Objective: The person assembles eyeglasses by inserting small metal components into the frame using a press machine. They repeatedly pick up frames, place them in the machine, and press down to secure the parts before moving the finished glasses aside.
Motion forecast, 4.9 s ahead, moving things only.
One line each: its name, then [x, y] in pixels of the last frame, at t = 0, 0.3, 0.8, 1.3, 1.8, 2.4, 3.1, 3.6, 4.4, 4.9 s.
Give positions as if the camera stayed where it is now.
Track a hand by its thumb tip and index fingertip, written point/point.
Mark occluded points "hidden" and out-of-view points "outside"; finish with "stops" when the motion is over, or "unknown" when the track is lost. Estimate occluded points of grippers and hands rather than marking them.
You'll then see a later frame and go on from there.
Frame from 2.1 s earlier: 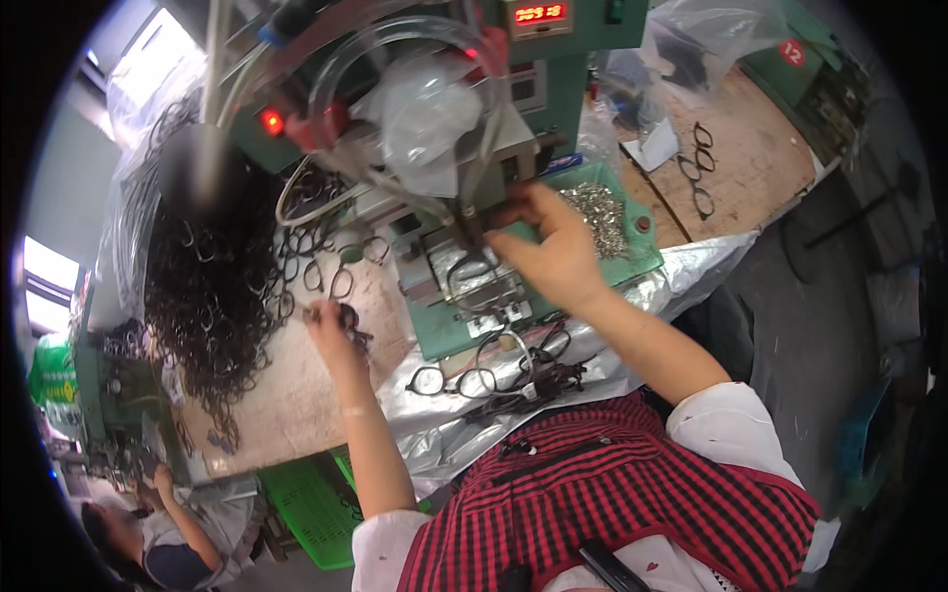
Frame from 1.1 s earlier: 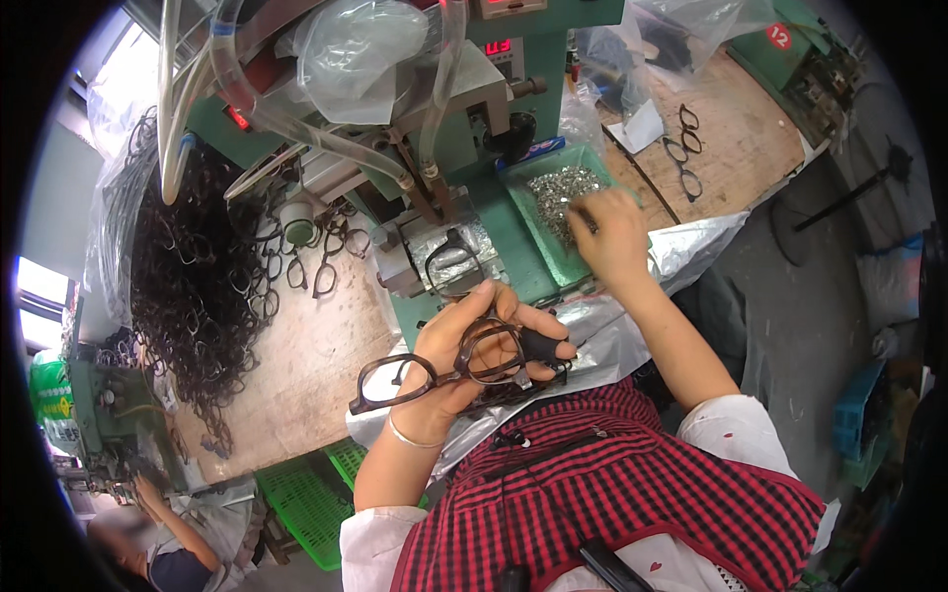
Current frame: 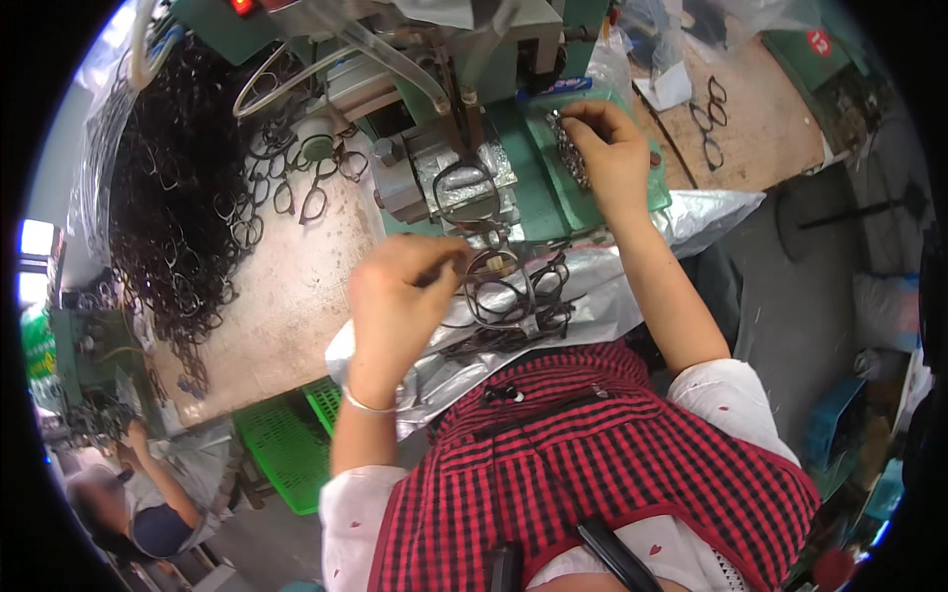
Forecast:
dark eyeglass frame: [471, 275] [488, 293] [500, 288] [448, 364] [488, 294] [474, 201] [474, 201] [474, 201] hidden hidden
dark eyeglass frame: hidden hidden hidden hidden hidden hidden [258, 260] [307, 291] [455, 200] [466, 198]
left hand: [456, 266]/[461, 247] [510, 304]/[503, 292] [540, 307]/[544, 305] [455, 344]/[490, 399] [484, 215]/[507, 259] [311, 182]/[315, 169] [236, 230]/[244, 233] [302, 324]/[302, 286] [479, 286]/[497, 252] [296, 236]/[278, 218]
right hand: [569, 123]/[567, 111] [619, 173]/[620, 160] [486, 145]/[499, 100] [477, 157]/[495, 98] [580, 164]/[582, 149] [592, 132]/[592, 120] [607, 179]/[602, 161] [496, 147]/[516, 96] [591, 152]/[594, 142] [616, 149]/[613, 139]

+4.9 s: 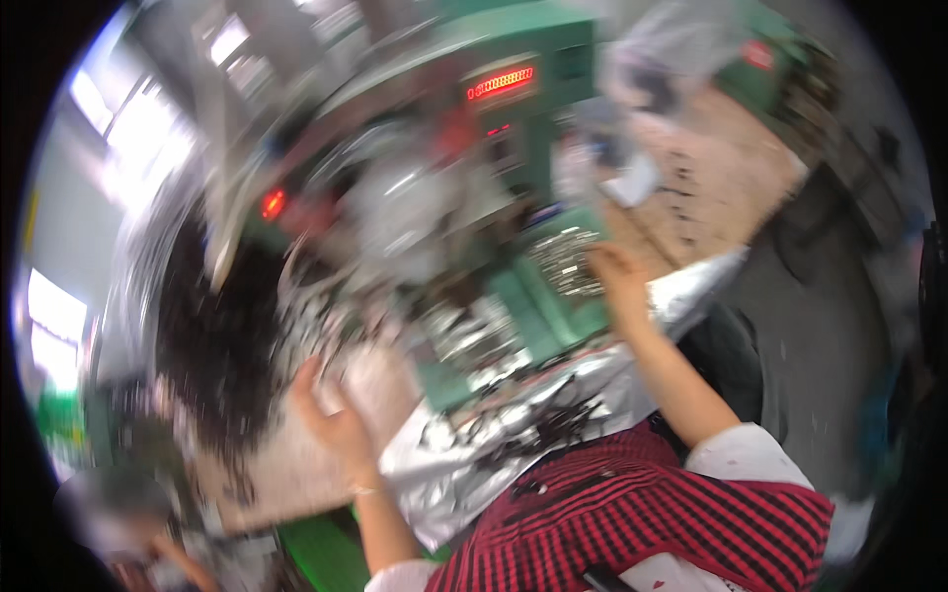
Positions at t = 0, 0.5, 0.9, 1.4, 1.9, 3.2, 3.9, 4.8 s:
dark eyeglass frame: hidden [335, 355] [311, 381] [467, 441] [464, 341] [478, 354] [478, 354] hidden
dark eyeglass frame: hidden hidden hidden [308, 405] [308, 405] [312, 413] [403, 466] [324, 333]
left hand: [334, 377]/[317, 362] [339, 357]/[337, 346] [300, 379]/[308, 381] [475, 478]/[491, 456] [499, 397]/[501, 375] [282, 395]/[288, 399] [430, 461]/[432, 435] [303, 350]/[294, 326]
right hand: [590, 259]/[586, 250] [591, 281]/[592, 268] [506, 301]/[502, 286] [462, 308]/[467, 260] [597, 257]/[594, 235] [607, 277]/[606, 265] [470, 303]/[476, 254] [463, 310]/[473, 259]

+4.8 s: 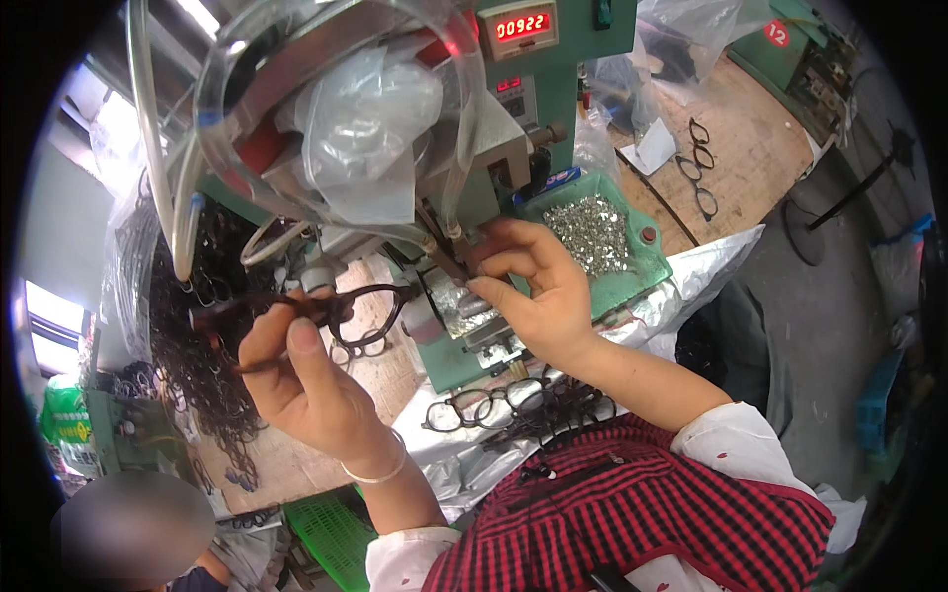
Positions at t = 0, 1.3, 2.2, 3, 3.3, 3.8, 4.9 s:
dark eyeglass frame: [318, 314] [342, 341] [482, 330] [482, 330] [482, 330] hidden hidden
dark eyeglass frame: hidden hidden hidden [283, 365] [309, 351] [398, 429] [496, 394]
left hand: [296, 334]/[286, 306] [337, 357]/[327, 343] [292, 367]/[277, 371] [285, 344]/[287, 344] [310, 347]/[306, 356] [362, 390]/[398, 398] [485, 331]/[507, 368]
right hand: [478, 283]/[490, 225] [490, 298]/[458, 280] [593, 224]/[595, 216] [577, 275]/[574, 255] [495, 269]/[500, 228] [468, 292]/[477, 232] [511, 298]/[509, 228]

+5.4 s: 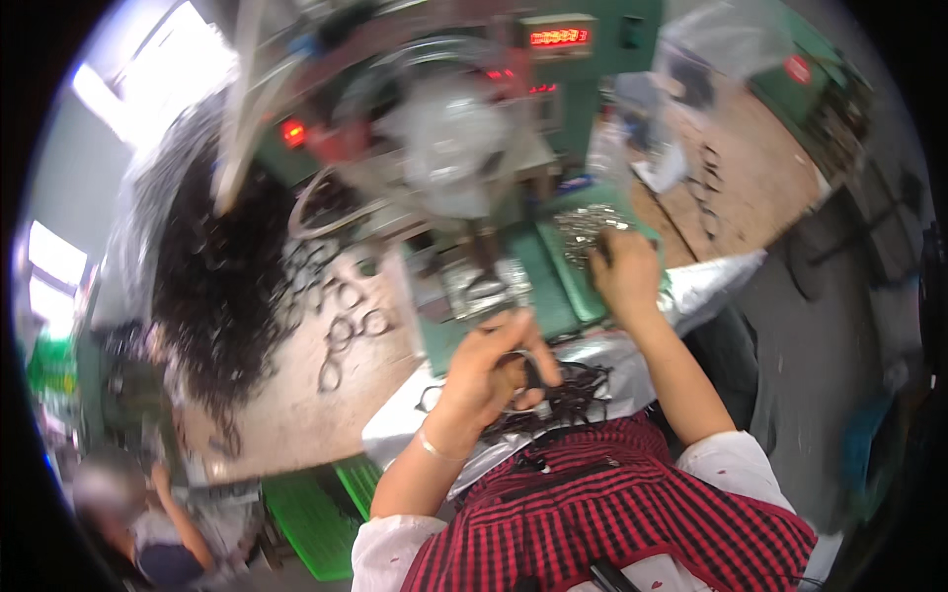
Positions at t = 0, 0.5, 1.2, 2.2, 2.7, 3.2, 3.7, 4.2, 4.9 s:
dark eyeglass frame: [515, 370] [506, 306] [506, 306] hidden hidden hidden hidden hidden hidden
dark eyeglass frame: hidden hidden [321, 334] [477, 306] [485, 352] [493, 398] [359, 265] [354, 319] [375, 377]
left hand: [516, 301]/[530, 340] [335, 352]/[325, 345] [342, 332]/[338, 332] [506, 370]/[522, 336] [542, 368]/[555, 350] [496, 409]/[501, 400] [341, 301]/[356, 268] [334, 340]/[332, 313] [381, 354]/[371, 331]
right hand: [597, 255]/[607, 242] [596, 238]/[598, 229] [607, 267]/[604, 256] [587, 254]/[592, 221] [645, 269]/[645, 256] [606, 266]/[613, 252] [597, 229]/[599, 221] [504, 257]/[506, 227] [509, 287]/[513, 226]

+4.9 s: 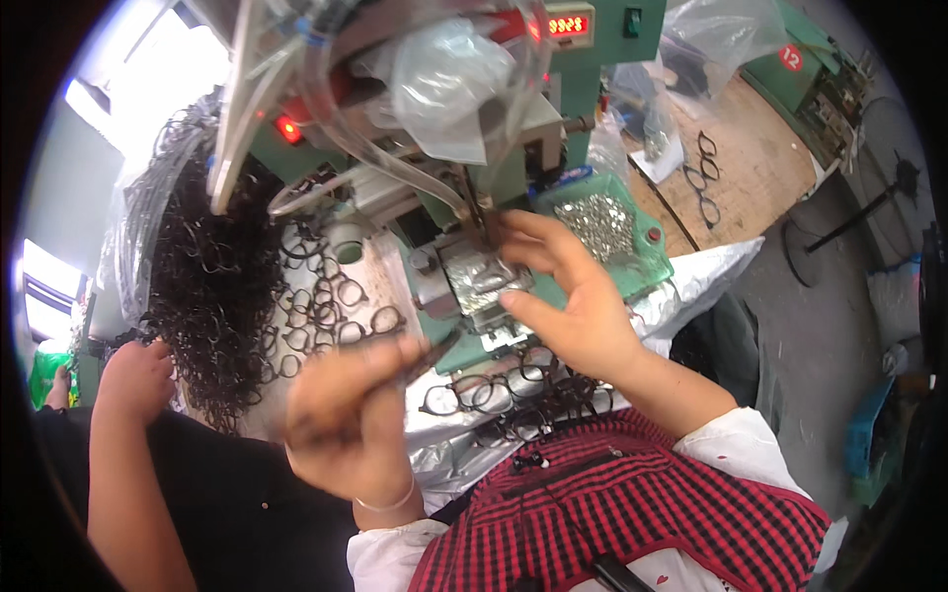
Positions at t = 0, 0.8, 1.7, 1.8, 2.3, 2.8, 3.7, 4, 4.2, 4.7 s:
dark eyeglass frame: [378, 388] [499, 294] [496, 315] [496, 315] [496, 315] [496, 315] hidden hidden hidden hidden
dark eyeglass frame: hidden hidden [322, 343] [310, 354] [342, 371] [321, 346] [512, 297] [523, 293] stops
dark eyeglass frame: hidden hidden hidden hidden hidden hidden hidden [303, 338] [321, 313] [327, 336]
left hand: [383, 363]/[371, 339] [521, 360]/[532, 337] [319, 357]/[313, 356] [306, 366]/[300, 369] [340, 372]/[342, 378] [325, 334]/[324, 308] [499, 373]/[516, 356] [299, 335]/[306, 323] [316, 313]/[313, 304] [289, 328]/[309, 330]
right hand: [510, 284]/[511, 221] [614, 224]/[617, 219] [616, 224]/[613, 215] [612, 217]/[611, 206] [616, 265]/[612, 252] [499, 258]/[512, 206] [601, 239]/[605, 229] [594, 224]/[594, 217] [602, 223]/[601, 214] [648, 240]/[646, 226]

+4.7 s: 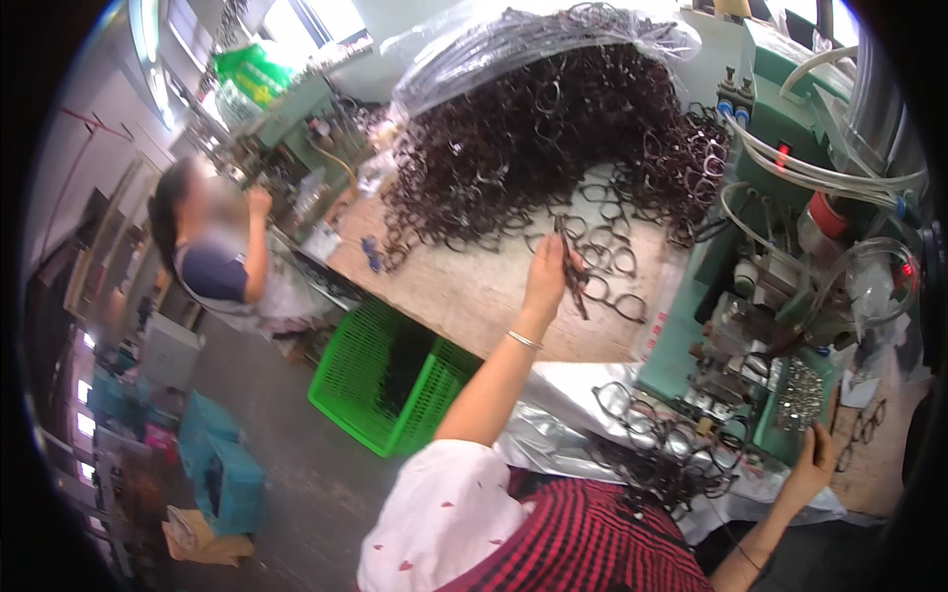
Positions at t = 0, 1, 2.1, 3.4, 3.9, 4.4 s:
dark eyeglass frame: [570, 269] [722, 362] [720, 377] hidden hidden hidden
dark eyeglass frame: hidden hidden [531, 253] [720, 271] [742, 374] [744, 386]
left hand: [556, 236]/[566, 252] [740, 415]/[748, 414] [535, 246]/[522, 244] [724, 285]/[734, 262] [718, 425]/[743, 420] [650, 314]/[659, 294]
right hand: [811, 432]/[817, 421] [807, 385]/[835, 358] [802, 389]/[805, 381] [772, 355]/[799, 326] [796, 420]/[815, 406] [780, 400]/[783, 395]

